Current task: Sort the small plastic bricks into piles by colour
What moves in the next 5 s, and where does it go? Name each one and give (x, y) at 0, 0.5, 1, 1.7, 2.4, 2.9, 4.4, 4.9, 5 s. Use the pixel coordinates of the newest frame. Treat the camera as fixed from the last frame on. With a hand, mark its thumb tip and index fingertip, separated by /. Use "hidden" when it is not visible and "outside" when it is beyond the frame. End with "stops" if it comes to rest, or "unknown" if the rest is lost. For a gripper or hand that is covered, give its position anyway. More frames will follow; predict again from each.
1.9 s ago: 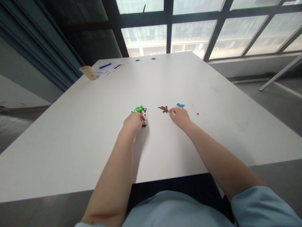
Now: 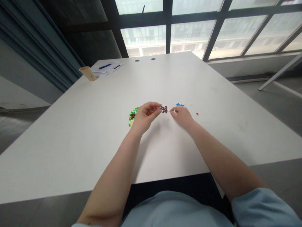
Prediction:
small brown brick: (161, 107) (165, 111) (165, 110) (163, 111) (168, 111) (167, 111) hidden hidden hidden
chunky brown brick: (144, 126) (144, 126) (144, 126) (144, 126) (144, 126) (144, 126) (160, 106) (167, 111) (166, 110)
left hand: (163, 110)/(161, 108) (167, 114)/(165, 113) (166, 112)/(164, 111) (160, 114)/(158, 112) (140, 116)/(141, 116) (145, 127)/(143, 126) (161, 109)/(161, 104) (167, 113)/(167, 111) (166, 112)/(166, 110)
right hand: (172, 112)/(169, 113) (171, 112)/(169, 112) (169, 109)/(166, 108) (166, 111)/(165, 112) (169, 111)/(168, 112) (170, 111)/(170, 112) (169, 113)/(168, 114) (168, 120)/(171, 122) (167, 120)/(170, 121)

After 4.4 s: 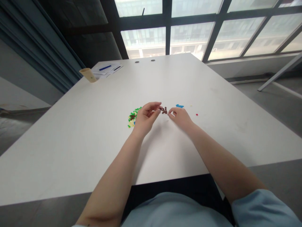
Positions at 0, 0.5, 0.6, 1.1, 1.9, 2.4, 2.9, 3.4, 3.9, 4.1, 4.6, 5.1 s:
chunky brown brick: (160, 107) (167, 112) (166, 111) (165, 111) (165, 111) (170, 113) (168, 112) (167, 112) hidden hidden hidden hidden
thin brown brick: hidden hidden hidden hidden hidden hidden hidden hidden hidden hidden (148, 110) (165, 94)
left hand: (161, 110)/(161, 105) (167, 114)/(167, 112) (166, 114)/(166, 112) (165, 112)/(164, 111) (166, 113)/(166, 111) (144, 108)/(144, 110) (139, 111)/(142, 110) (144, 118)/(144, 118) (144, 117)/(145, 117) (144, 117)/(145, 118) (148, 111)/(149, 111) (166, 96)/(166, 95)
right hand: (169, 114)/(168, 115) (168, 121)/(171, 123) (167, 121)/(170, 122) (176, 115)/(179, 118) (168, 113)/(166, 112) (171, 112)/(171, 114) (169, 109)/(170, 114) (173, 110)/(177, 116) (173, 111)/(177, 116) stops

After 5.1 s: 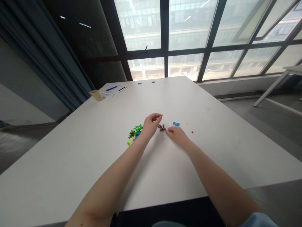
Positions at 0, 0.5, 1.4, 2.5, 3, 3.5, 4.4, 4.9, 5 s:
thin brown brick: (161, 116) (165, 160) (156, 142) (156, 141) (158, 134) (167, 129) hidden hidden hidden
left hand: (162, 118)/(163, 117) (165, 162)/(164, 161) (156, 144)/(154, 143) (156, 143)/(154, 142) (160, 147)/(158, 149) (163, 156)/(162, 159) (145, 133)/(147, 131) (152, 133)/(153, 132) (153, 135)/(155, 134)
right hand: (167, 131)/(171, 136) (166, 132)/(171, 137) (161, 146)/(161, 144) (158, 142)/(156, 141) (160, 135)/(158, 134) (168, 128)/(167, 129) (166, 131)/(167, 134) stops

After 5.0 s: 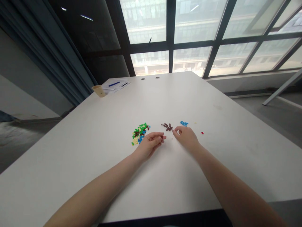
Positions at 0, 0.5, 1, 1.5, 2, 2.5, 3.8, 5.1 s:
dark brown brick: (149, 128) (149, 128) (149, 128) (149, 128) (149, 128) (149, 128) (148, 129) (166, 138)
left hand: (162, 137)/(163, 135) (162, 145)/(165, 143) (161, 145)/(164, 147) (160, 142)/(163, 142) (162, 139)/(162, 137) (167, 144)/(166, 144) (148, 130)/(149, 130) (163, 140)/(167, 137)
right hand: (174, 130)/(174, 134) (173, 131)/(174, 135) (173, 131)/(174, 135) (170, 132)/(169, 132) (165, 140)/(162, 140) (177, 125)/(174, 125) (172, 129)/(171, 132) (171, 131)/(170, 135)

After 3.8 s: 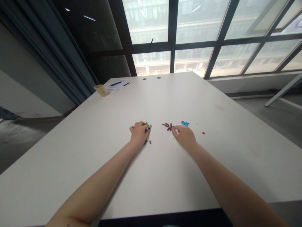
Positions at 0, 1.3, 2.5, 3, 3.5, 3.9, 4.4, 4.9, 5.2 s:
dark brown brick: (150, 129) (168, 137) (164, 135) (176, 128) (174, 127) (173, 127) hidden hidden hidden
left hand: (150, 130)/(151, 129) (165, 139)/(168, 136) (163, 137)/(161, 131) (145, 126)/(145, 124) (143, 128)/(145, 127) (145, 129)/(147, 127) stops
right hand: (173, 129)/(173, 132) (173, 131)/(172, 134) (167, 136)/(166, 134) (178, 129)/(178, 129) (175, 126)/(177, 129) (174, 129)/(176, 134) (168, 138)/(169, 142) (160, 156)/(161, 157) (157, 163)/(161, 165)

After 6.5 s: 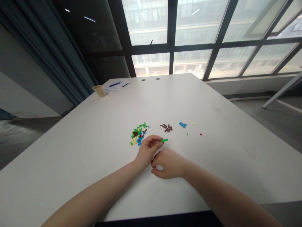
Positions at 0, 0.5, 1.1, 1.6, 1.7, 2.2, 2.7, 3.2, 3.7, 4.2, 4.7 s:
long green brick: (164, 140) (162, 138) (172, 130) (188, 136) stops
small blue brick: hidden hidden hidden hidden hidden hidden hidden (148, 129) (159, 138) (159, 139) (161, 141)
left hand: (163, 143)/(161, 140) (161, 141)/(159, 137) (158, 138)/(157, 130) (157, 138)/(158, 136) (152, 134)/(153, 132) (143, 132)/(144, 132) (144, 132)/(145, 134) (147, 126)/(148, 129) (156, 137)/(159, 137) (158, 138)/(161, 140) (159, 140)/(161, 140)
right hand: (154, 171)/(156, 171) (166, 140)/(164, 137) (175, 132)/(174, 130) (192, 137)/(192, 135) (190, 135)/(191, 135) (170, 185)/(170, 182) (169, 183)/(170, 181) (168, 184)/(169, 181) (167, 183)/(169, 181) (162, 146)/(160, 145) (164, 141)/(161, 141)

